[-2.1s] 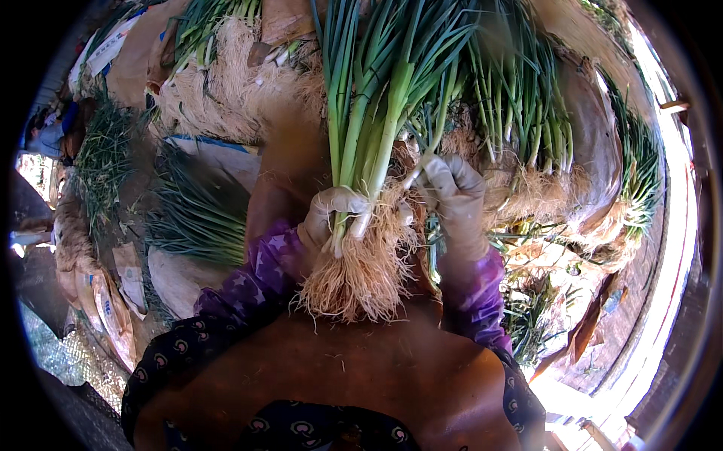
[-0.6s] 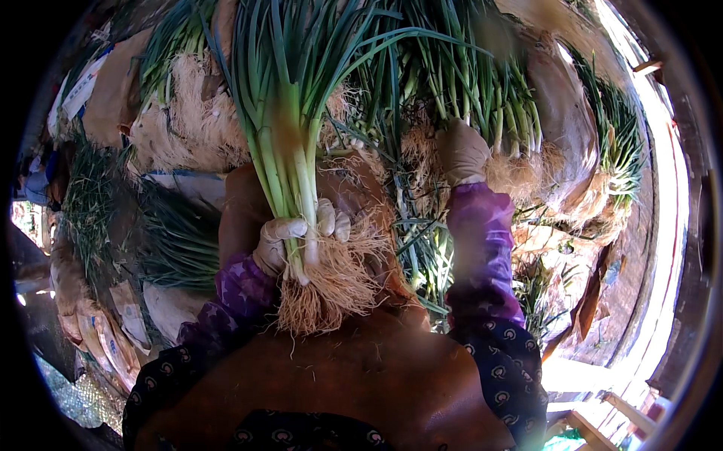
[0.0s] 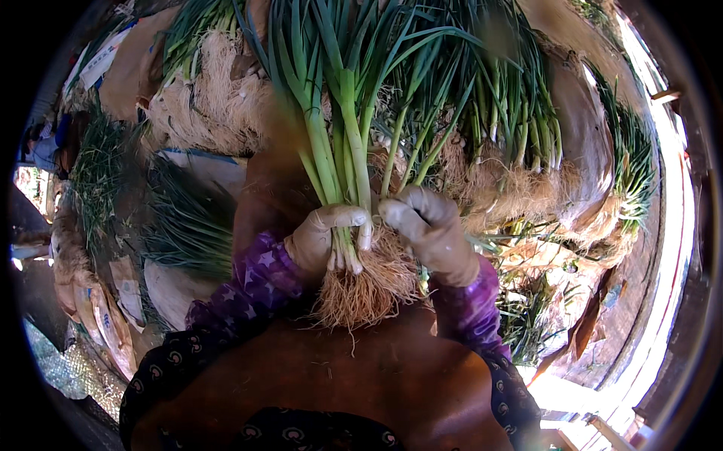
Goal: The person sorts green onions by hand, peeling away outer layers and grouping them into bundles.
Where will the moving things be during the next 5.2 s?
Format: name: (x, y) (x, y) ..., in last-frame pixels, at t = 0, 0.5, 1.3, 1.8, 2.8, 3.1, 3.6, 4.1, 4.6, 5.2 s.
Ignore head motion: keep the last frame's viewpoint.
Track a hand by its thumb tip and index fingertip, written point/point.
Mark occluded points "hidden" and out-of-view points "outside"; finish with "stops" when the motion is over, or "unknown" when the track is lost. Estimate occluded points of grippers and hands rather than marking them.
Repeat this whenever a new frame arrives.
bunch of green onions: (342, 152) (342, 156) (316, 143) (319, 140) (314, 144) (318, 148) (341, 158) (345, 159) (342, 159) (351, 161)
small clump of thin green onions: (415, 141) (405, 158) (394, 135) (385, 124) (379, 129) (394, 144) (422, 143) (440, 143) (412, 140) (405, 147)
left hand: (358, 214)/(379, 219) (362, 218)/(371, 232) (328, 193)/(356, 195) (334, 176)/(357, 192) (315, 192)/(348, 193) (318, 201)/(354, 209) (374, 219)/(375, 240) (368, 223)/(375, 236) (347, 211)/(372, 222) (363, 215)/(378, 228)
right hand: (388, 216)/(393, 221) (422, 114)/(420, 117) (435, 162)/(420, 153) (382, 276)/(376, 262) (441, 156)/(429, 154) (414, 228)/(403, 216) (413, 127)/(428, 125) (508, 50)/(512, 53) (508, 240)/(515, 222) (407, 169)/(399, 168)

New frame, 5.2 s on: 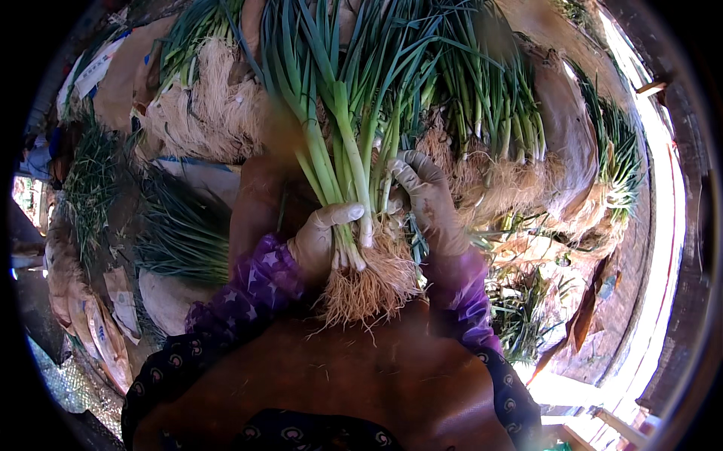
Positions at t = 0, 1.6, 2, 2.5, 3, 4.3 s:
bunch of green onions: (342, 156) (331, 139) (315, 136) (339, 145) (333, 137) (329, 150)
single green onion: hidden hidden hidden (413, 106) (411, 108) (398, 122)
left hand: (355, 206)/(370, 219) (317, 178)/(351, 156) (280, 188)/(324, 175) (352, 197)/(374, 190) (336, 190)/(370, 183) (350, 205)/(372, 202)
right hand: (395, 161)/(387, 162) (462, 306)/(460, 305) (450, 133)/(461, 137) (435, 216)/(414, 208) (438, 308)/(448, 303) (435, 204)/(429, 222)

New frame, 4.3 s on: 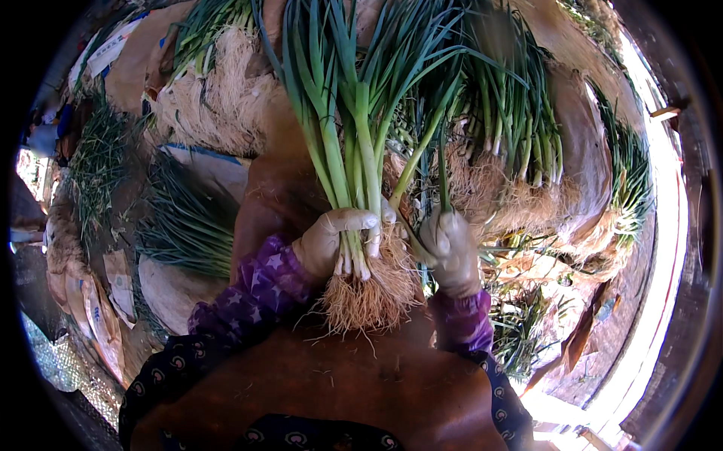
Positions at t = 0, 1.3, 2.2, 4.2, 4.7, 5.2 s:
bunch of green onions: (352, 158) (351, 151) (359, 132) (400, 129) (372, 129) (391, 123)
slender green onion: hidden hidden hidden (523, 125) (469, 128) (481, 113)
left hand: (371, 219)/(392, 217) (359, 200)/(376, 182) (313, 197)/(384, 187) (380, 201)/(421, 190) (353, 201)/(399, 170) (397, 201)/(412, 168)
right hand: (456, 223)/(447, 240) (451, 267)/(460, 249) (415, 263)/(423, 252) outside/(524, 7) (447, 199)/(455, 202) (463, 134)/(472, 149)

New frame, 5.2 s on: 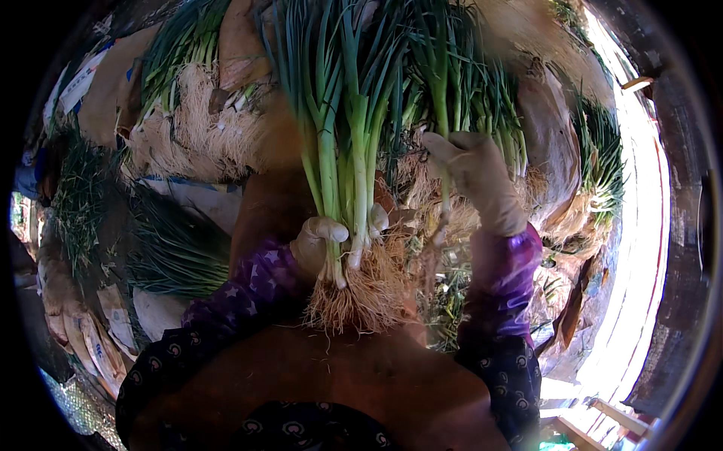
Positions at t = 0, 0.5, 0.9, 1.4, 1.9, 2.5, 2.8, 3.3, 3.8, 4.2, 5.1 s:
bunch of green onions: (346, 160) (351, 163) (350, 147) (350, 147) (343, 145) (355, 142) (353, 144) (297, 139) (338, 143) (337, 147) (340, 159)
slender green onion: (443, 124) (397, 119) (412, 118) (400, 121) (399, 121) hidden hidden hidden hidden hidden hidden
leafy green onion: hidden hidden hidden hidden (460, 120) (408, 118) (406, 122) (372, 99) (405, 123) (401, 136) (396, 123)
left hand: (357, 235)/(370, 198) (367, 223)/(392, 198) (343, 197)/(381, 191) (348, 194)/(389, 193) (342, 197)/(348, 171) (342, 192)/(375, 185) (331, 193)/(372, 184) (304, 199)/(345, 184) (333, 196)/(364, 187) (338, 195)/(362, 196) (350, 233)/(371, 221)
right hand: (426, 147)/(437, 159) (406, 127)/(392, 131) (439, 161)/(426, 165) (436, 237)/(436, 215) (450, 159)/(457, 169) (426, 174)/(430, 177) (413, 148)/(415, 140) (434, 137)/(417, 144) (465, 205)/(447, 206) (401, 214)/(398, 212) (418, 185)/(410, 176)

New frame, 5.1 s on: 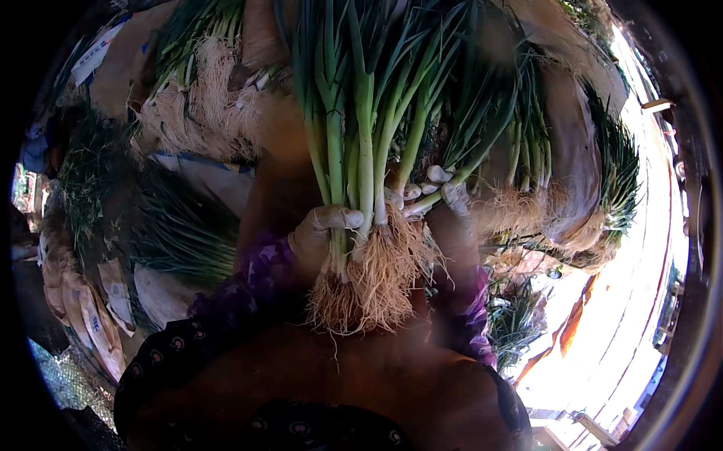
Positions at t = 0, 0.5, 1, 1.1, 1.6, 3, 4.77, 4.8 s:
bunch of green onions: (361, 152) (391, 165) (372, 153) (370, 153) (376, 154) (377, 171) (367, 166) (369, 165)
leafy green onion: (420, 118) (425, 124) (429, 129) (427, 127) (427, 128) (435, 142) hidden hidden
curved green onion: (472, 158) (467, 161) (462, 164) (461, 162) hidden (465, 179) hidden hidden
left hand: (368, 231)/(390, 218) (390, 240)/(413, 227) (369, 208)/(391, 205) (368, 209)/(392, 209) (372, 194)/(402, 187) (354, 207)/(383, 186) (343, 219)/(386, 190) (347, 219)/(384, 190)
right hand: (437, 183)/(428, 173) (429, 130)/(443, 134) (531, 234)/(526, 252) (525, 274)/(516, 288) (442, 134)/(431, 135) (411, 236)/(413, 227) (409, 159)/(403, 167) (405, 160)/(400, 172)

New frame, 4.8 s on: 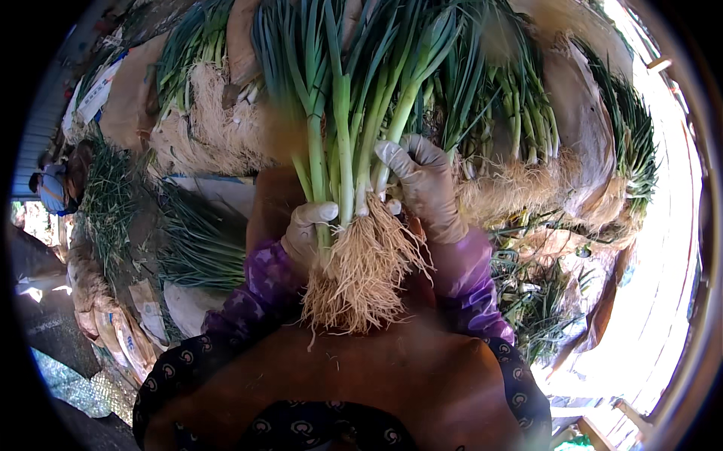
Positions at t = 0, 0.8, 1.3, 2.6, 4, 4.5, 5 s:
bunch of green onions: (347, 156) (330, 146) (342, 153) (364, 153) (337, 154) (320, 143) (325, 152)
thick green onion: hidden hidden (452, 150) (455, 119) (407, 105) (391, 96) (407, 107)
left hand: (328, 209)/(369, 178) (326, 194)/(350, 161) (333, 203)/(361, 178) (372, 201)/(392, 196) (334, 197)/(370, 173) (304, 205)/(340, 177) (313, 193)/(347, 170)
right hand: (386, 146)/(385, 159) (428, 128)/(418, 133) (451, 176)/(457, 184) (453, 224)/(448, 223) (404, 132)/(391, 141) (446, 232)/(463, 197) (387, 175)/(373, 175)

